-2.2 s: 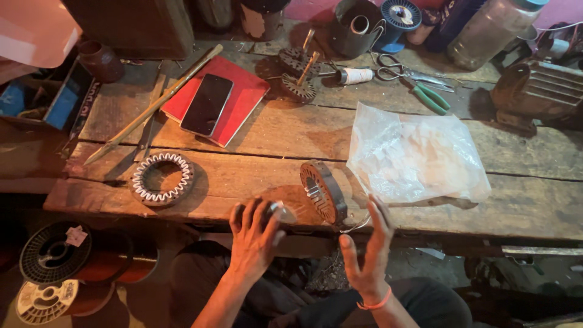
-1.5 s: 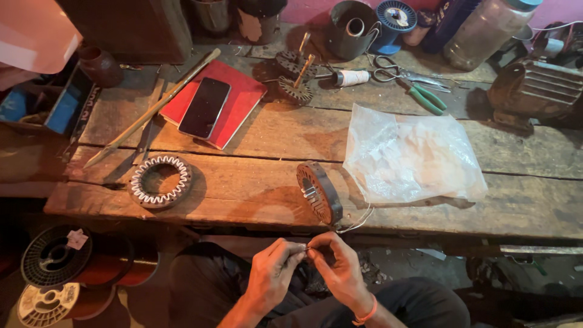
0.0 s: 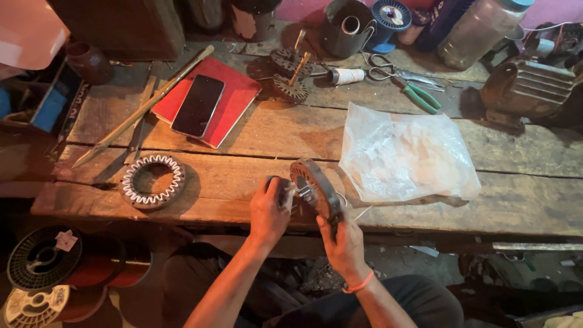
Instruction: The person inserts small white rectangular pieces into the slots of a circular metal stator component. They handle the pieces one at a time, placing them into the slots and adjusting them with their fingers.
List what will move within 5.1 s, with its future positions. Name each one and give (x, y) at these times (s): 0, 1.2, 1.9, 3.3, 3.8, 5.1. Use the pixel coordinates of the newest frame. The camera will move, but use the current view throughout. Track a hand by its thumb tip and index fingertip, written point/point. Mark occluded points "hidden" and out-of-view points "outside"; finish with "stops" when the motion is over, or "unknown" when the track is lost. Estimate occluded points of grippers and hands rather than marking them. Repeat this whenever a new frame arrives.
translucent white plastic bag: (408, 155) (408, 155) (408, 155) (435, 156) (439, 158) (434, 154)
left hand: (290, 193)/(288, 183) (293, 189)/(289, 182) (297, 197)/(291, 179) (390, 245)/(406, 226) (399, 214)/(409, 193) (431, 188)/(446, 177)
right hand: (318, 219)/(329, 205) (321, 213)/(330, 199) (320, 219)/(330, 204) (406, 204)/(404, 191) (424, 209)/(418, 190) (461, 179)/(464, 172)

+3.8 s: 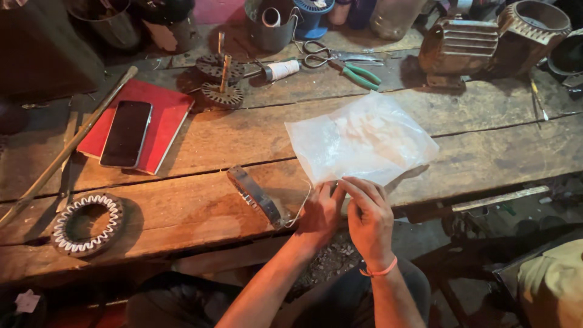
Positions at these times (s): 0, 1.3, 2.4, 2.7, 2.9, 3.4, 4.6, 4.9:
translucent white plastic bag: (360, 141) (369, 134) (367, 137) (365, 136) (363, 135) (363, 134) (376, 129) (381, 125)
left hand: (342, 202)/(347, 179) (371, 168)/(383, 154) (370, 177)/(376, 166) (366, 186)/(371, 174) (363, 190)/(367, 179) (359, 189)/(359, 187) (340, 191)/(345, 181) (328, 192)/(329, 185)
right hand: (354, 196)/(342, 180) (400, 152)/(403, 144) (395, 154)/(404, 143) (389, 150)/(406, 139) (387, 147)/(406, 135) (381, 139)/(407, 131) (343, 161)/(359, 135) (347, 156)/(372, 133)

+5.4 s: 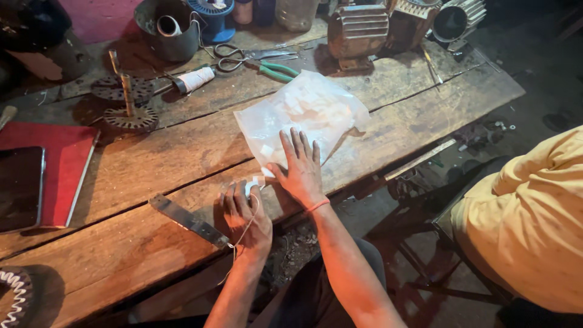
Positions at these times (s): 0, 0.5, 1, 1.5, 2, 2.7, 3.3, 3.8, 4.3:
dark slotted metal stator ring: (189, 221) (189, 221) (189, 221) (189, 221) (189, 221) (189, 221) (189, 221) (183, 211) (189, 212)
bunch of small white pieces: (255, 183) (242, 183) (238, 181) (239, 183) (233, 191) stops
small white rectangular piece: hidden hidden hidden hidden (268, 235) (196, 306) (182, 281) (138, 237) (154, 236)
left hand: (254, 193)/(253, 187) (251, 191)/(248, 182) (251, 192)/(250, 178) (254, 204)/(255, 193) (261, 245)/(255, 236) (184, 319)/(172, 314) (161, 307)/(141, 300) (143, 251)/(127, 234) (149, 242)/(141, 237)
right hand: (268, 166)/(283, 131) (263, 173)/(276, 134) (264, 182)/(254, 160) (264, 188)/(258, 179) (282, 238)/(277, 225) (212, 290)/(206, 283) (208, 268)/(204, 257) (180, 239)/(181, 206) (188, 232)/(188, 200)

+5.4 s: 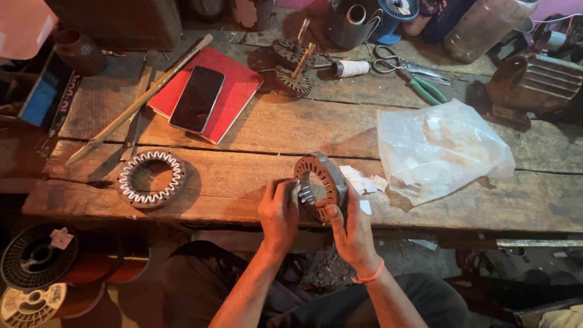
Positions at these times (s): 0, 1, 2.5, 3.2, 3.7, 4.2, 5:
dark slotted metal stator ring: (320, 185) (305, 182) stops
small white rectangular piece: hidden hidden (370, 206) (386, 201) (362, 260) (343, 251) (325, 247)
left hand: (290, 194)/(293, 181) (295, 176)/(284, 155) (298, 176)/(285, 156) (291, 180)/(278, 158) (346, 271)/(357, 255) (338, 255)/(335, 248) (319, 258)/(320, 241)
right hand: (331, 206)/(342, 177) (319, 228)/(334, 196) (372, 226)/(371, 213) (393, 205)/(398, 197) (366, 250)/(360, 245) (347, 263)/(350, 247) (340, 246)/(337, 237)

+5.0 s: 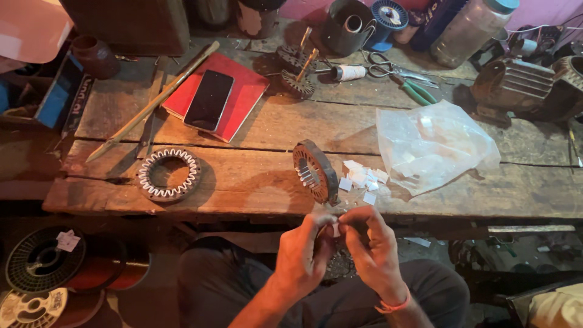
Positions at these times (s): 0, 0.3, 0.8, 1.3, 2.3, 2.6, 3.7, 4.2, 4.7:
small white rectangular piece: (335, 228) (328, 214) (288, 172) (294, 177) (299, 177) (302, 177) hidden hidden hidden
small white rectangular piece: (345, 184) (345, 184) (345, 184) (345, 184) (345, 184) (345, 184) (345, 182) (349, 182) (336, 217)
left hand: (331, 237)/(334, 219) (324, 230)/(326, 206) (286, 183)/(285, 168) (286, 186)/(288, 174) (291, 179)/(291, 171) (293, 183)/(294, 167) (304, 180)/(288, 154) (300, 179)/(283, 154) (334, 228)/(336, 211)
right hand: (348, 229)/(345, 220) (340, 217)/(340, 208) (324, 192)/(337, 167) (323, 199)/(330, 177) (329, 196)/(332, 174) (323, 199)/(328, 177) (347, 191)/(347, 172) (351, 182)/(352, 173) (342, 225)/(350, 210)

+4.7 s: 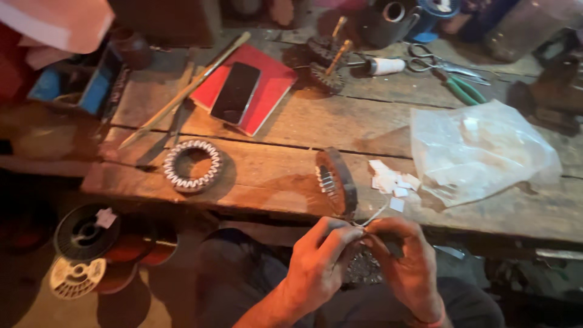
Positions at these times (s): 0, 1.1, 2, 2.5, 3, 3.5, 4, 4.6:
dark slotted metal stator ring: (335, 182) (335, 182) (340, 195) (337, 193) (337, 191) (337, 191) (334, 189) (321, 173)
small white rectangular piece: (361, 230) (356, 215) (314, 194) (316, 198) (313, 195) (316, 195) (316, 195) (307, 179)
left hand: (357, 244)/(360, 226) (342, 239)/(350, 215) (313, 193)/(310, 185) (312, 202)/(314, 191) (311, 199)/(311, 185) (313, 198)/(313, 187) (314, 199)/(309, 175) (304, 182)/(295, 150)
right hand: (366, 238)/(376, 224) (370, 226)/(370, 218) (354, 182)/(356, 167) (345, 175)/(345, 164) (344, 167)/(342, 161) (348, 168)/(345, 162) (337, 182)/(339, 164) (310, 156)/(318, 148)

